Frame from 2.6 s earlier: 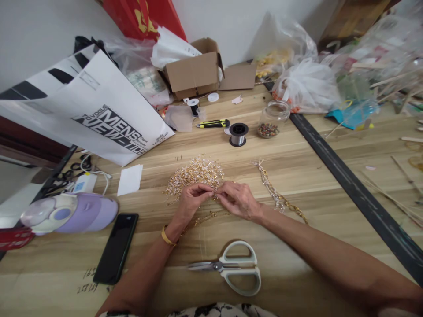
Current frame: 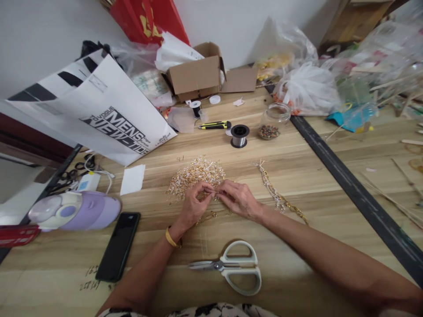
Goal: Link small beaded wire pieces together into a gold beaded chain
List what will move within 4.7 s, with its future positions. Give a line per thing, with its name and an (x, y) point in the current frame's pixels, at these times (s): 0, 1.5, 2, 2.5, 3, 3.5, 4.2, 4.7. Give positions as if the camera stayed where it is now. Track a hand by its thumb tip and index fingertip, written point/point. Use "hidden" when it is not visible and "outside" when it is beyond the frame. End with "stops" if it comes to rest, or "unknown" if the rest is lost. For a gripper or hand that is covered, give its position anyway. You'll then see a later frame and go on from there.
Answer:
short beaded wire chain: (216, 193) (216, 192) (217, 191) (232, 171) (238, 165) (236, 167) (231, 171) (232, 171)
left hand: (214, 193)/(214, 192) (213, 191)/(214, 189) (213, 192)/(215, 189) (211, 188)/(213, 185) (217, 184)/(219, 185) (217, 184)/(219, 187) (215, 175)/(216, 176) (220, 164)/(220, 167)
right hand: (219, 195)/(216, 195) (219, 193)/(215, 192) (221, 191)/(217, 193) (234, 171)/(234, 173) (239, 165)/(239, 168) (237, 168)/(236, 170) (233, 170)/(234, 174) (233, 171)/(233, 174)

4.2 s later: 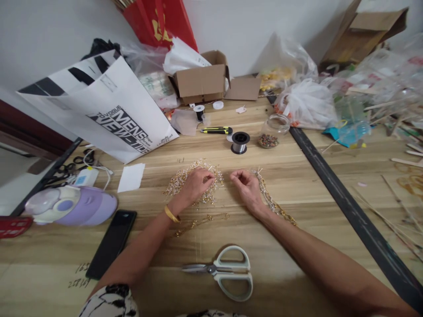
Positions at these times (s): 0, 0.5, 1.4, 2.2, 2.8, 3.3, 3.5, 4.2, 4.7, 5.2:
short beaded wire chain: (230, 176) (231, 176) (223, 186) (216, 191) stops
left hand: (214, 179)/(215, 180) (219, 168)/(220, 172) (213, 185)/(211, 186) (214, 192)/(211, 195) (216, 194)/(213, 197) stops
right hand: (232, 176)/(232, 179) (232, 176)/(232, 179) (225, 187)/(224, 189) (221, 194)/(217, 195) stops

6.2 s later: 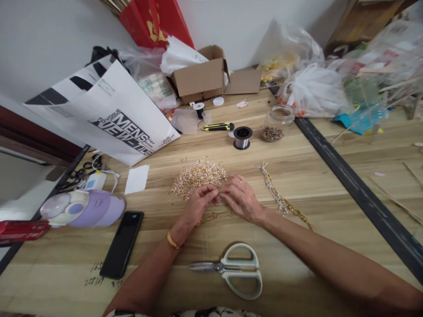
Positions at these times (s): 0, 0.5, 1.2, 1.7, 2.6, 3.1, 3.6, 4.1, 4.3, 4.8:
short beaded wire chain: (219, 191) (219, 192) (218, 192) (218, 190) (225, 182) stops
left hand: (220, 193)/(219, 195) (219, 190)/(216, 197) (217, 191)/(216, 195) (215, 190)/(214, 193) (210, 189)/(211, 191) stops
right hand: (223, 195)/(220, 195) (223, 195)/(221, 194) (222, 194)/(219, 193) (223, 193)/(220, 194) (228, 183)/(226, 184) (227, 184)/(226, 186) stops

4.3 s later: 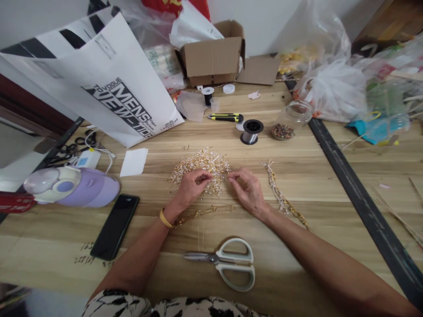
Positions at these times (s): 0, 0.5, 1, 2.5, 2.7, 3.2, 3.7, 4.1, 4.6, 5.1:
short beaded wire chain: (227, 176) (227, 178) (220, 186) (228, 178) (227, 177) (227, 177) (227, 178) (229, 177) (224, 180) (225, 180)
left hand: (213, 180)/(214, 180) (212, 181)/(215, 183) (221, 188)/(221, 189) (217, 180)/(218, 182) (215, 169)/(216, 172) (220, 165)/(219, 169) (226, 165)/(222, 171) (224, 166)/(224, 169) (222, 181)/(223, 183) (217, 171)/(218, 175)
right hand: (231, 179)/(228, 180) (230, 180)/(227, 181) (224, 188)/(221, 188) (231, 180)/(230, 183) (231, 180)/(230, 183) (230, 180)/(228, 183) (230, 181)/(229, 184) (231, 179)/(230, 183) (229, 182)/(227, 184) (228, 181)/(225, 184)

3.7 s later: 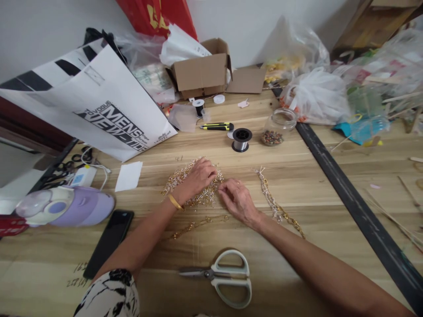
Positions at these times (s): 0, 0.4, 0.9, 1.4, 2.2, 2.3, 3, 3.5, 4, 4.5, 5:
left hand: (218, 175)/(215, 181) (216, 176)/(216, 178) (214, 191)/(216, 193) (209, 182)/(210, 185) (200, 182)/(216, 178) (200, 181)/(215, 177) (202, 180)/(218, 176) (201, 180)/(216, 176) (216, 165)/(217, 167) (225, 155)/(224, 158) (220, 159)/(219, 162)

